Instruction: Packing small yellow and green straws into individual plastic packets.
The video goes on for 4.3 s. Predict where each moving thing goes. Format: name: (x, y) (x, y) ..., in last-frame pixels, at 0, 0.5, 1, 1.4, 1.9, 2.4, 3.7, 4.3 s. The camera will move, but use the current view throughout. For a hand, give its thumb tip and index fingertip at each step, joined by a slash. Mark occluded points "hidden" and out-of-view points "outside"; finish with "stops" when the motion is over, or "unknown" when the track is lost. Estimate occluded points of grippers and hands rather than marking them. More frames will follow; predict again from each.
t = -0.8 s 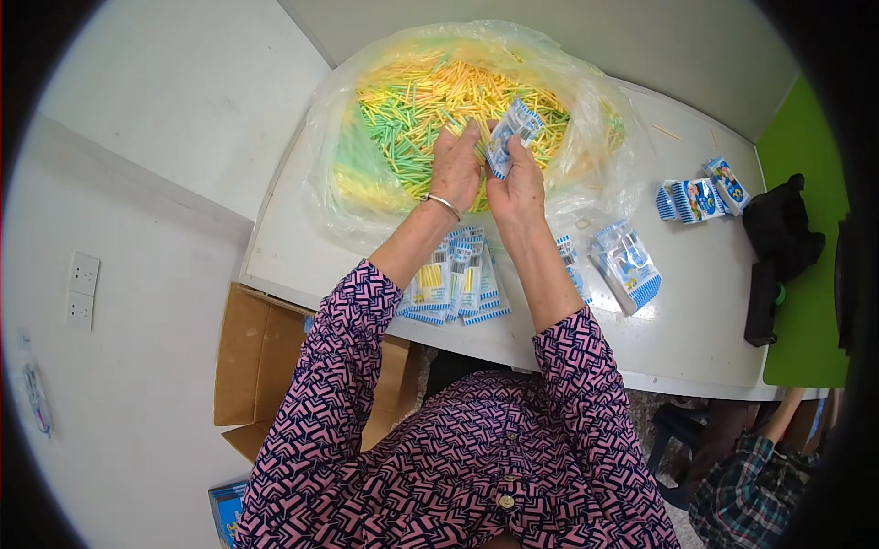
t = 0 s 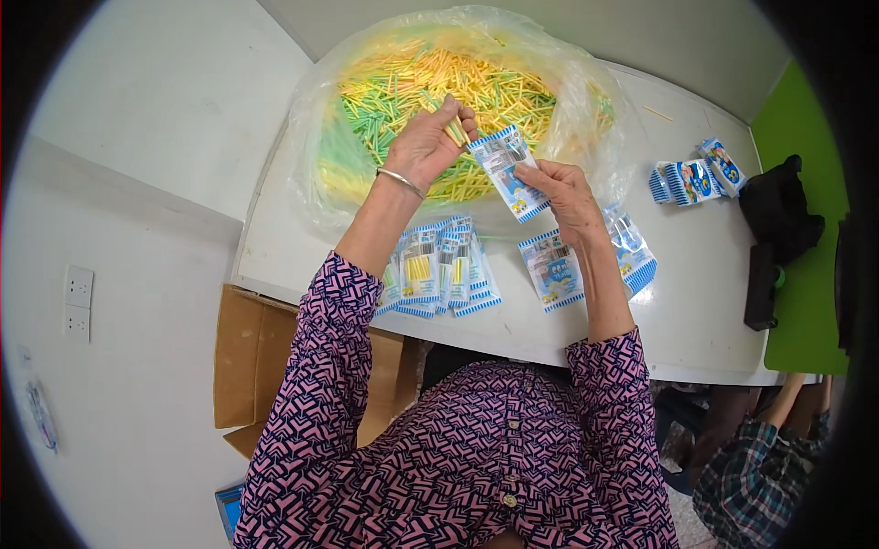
blue and white plastic packet: (511, 173) (520, 190) (526, 199) (523, 201) (507, 177) (517, 188) (398, 280) (398, 280)
small bunch of yellow and green straws: (450, 124) (483, 135) (491, 134) (497, 149) (510, 181) (518, 192) (399, 278) hidden
blue and white plastic packet: (626, 247) (626, 247) (626, 247) (626, 247) (626, 247) (626, 247) (619, 245) (576, 264)
left hand: (451, 96)/(460, 103) (485, 100)/(511, 134) (506, 121)/(534, 146) (518, 146)/(525, 144) (513, 159)/(513, 140) (530, 168)/(533, 138) (474, 231)/(475, 205) (562, 263)/(549, 250)
right hand: (521, 169)/(514, 176) (529, 191)/(519, 197) (532, 201)/(521, 208) (530, 197)/(519, 203) (520, 187)/(509, 183) (515, 203)/(507, 199) (563, 289)/(590, 279) (568, 278)/(587, 256)

